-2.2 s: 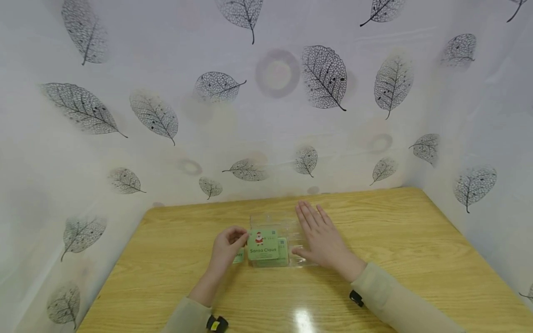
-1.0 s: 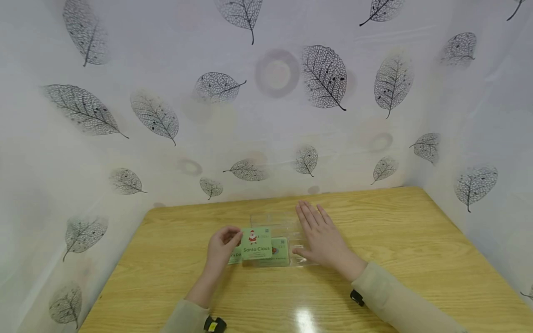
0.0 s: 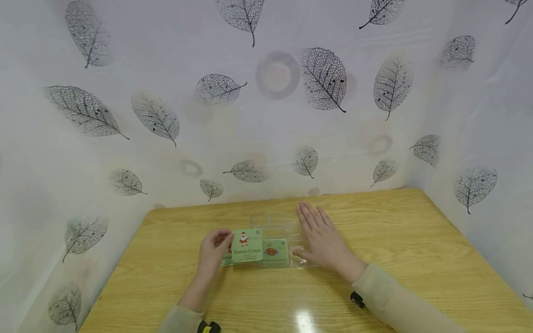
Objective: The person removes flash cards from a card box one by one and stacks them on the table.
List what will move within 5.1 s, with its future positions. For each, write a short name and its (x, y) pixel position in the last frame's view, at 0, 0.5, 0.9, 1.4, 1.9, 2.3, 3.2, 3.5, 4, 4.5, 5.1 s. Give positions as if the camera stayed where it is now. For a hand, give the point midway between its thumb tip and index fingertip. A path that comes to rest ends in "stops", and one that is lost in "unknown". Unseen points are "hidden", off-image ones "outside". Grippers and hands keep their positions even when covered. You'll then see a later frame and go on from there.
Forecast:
green Santa Claus flash card: (247, 245) (242, 245) (236, 246) (229, 245) (228, 246) (229, 247) (230, 248) (229, 248) (229, 249) (232, 253) (232, 253)
left hand: (232, 235) (226, 236) (220, 236) (212, 236) stops

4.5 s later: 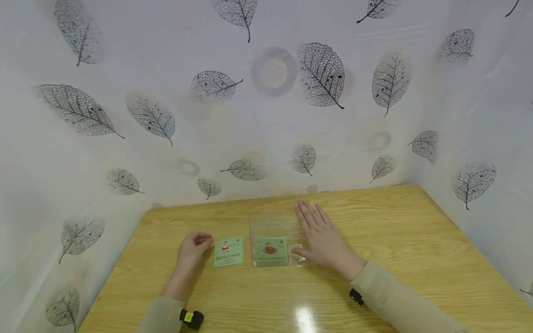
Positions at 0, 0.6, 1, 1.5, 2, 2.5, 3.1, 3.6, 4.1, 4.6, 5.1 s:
left hand: (209, 240) (208, 238) (211, 236) (214, 236) (218, 237) (225, 238) (232, 240) (237, 240) (243, 242) (247, 243) (251, 244)

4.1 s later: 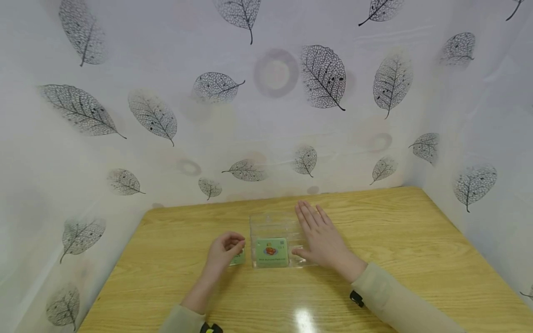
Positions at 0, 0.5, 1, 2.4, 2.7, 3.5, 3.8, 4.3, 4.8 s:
left hand: (244, 243) (248, 244) (251, 245) (255, 245) (255, 245) (255, 243) stops

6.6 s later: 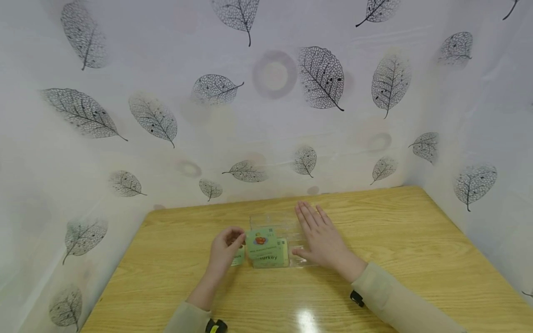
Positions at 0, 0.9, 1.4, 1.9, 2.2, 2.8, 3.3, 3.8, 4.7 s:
green mooncake picture flash card: (262, 243) (254, 244) (248, 245) (244, 245) (242, 246) (234, 245) (228, 246) stops
left hand: (245, 235) (237, 236) (231, 236) (227, 236) (224, 236) (216, 237) (210, 237) stops

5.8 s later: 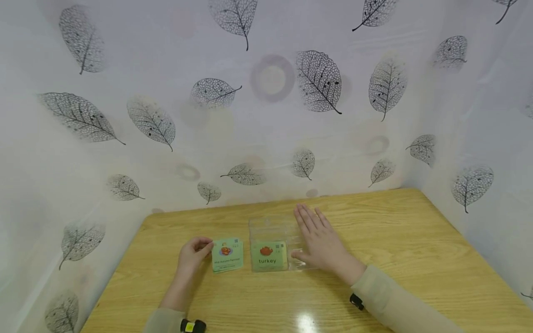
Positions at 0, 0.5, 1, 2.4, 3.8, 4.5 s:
left hand: (211, 244) (210, 244) (209, 245) (211, 241) (222, 243) (232, 246)

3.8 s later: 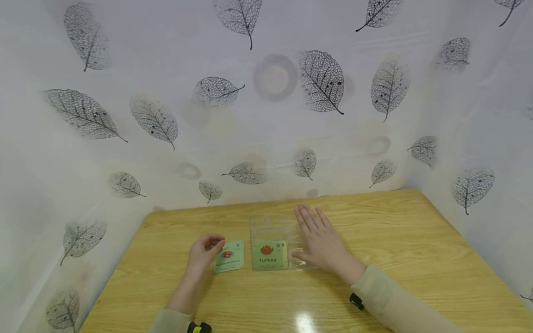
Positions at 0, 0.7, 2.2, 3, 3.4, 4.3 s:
left hand: (223, 242) (233, 244) (247, 248) (250, 248) stops

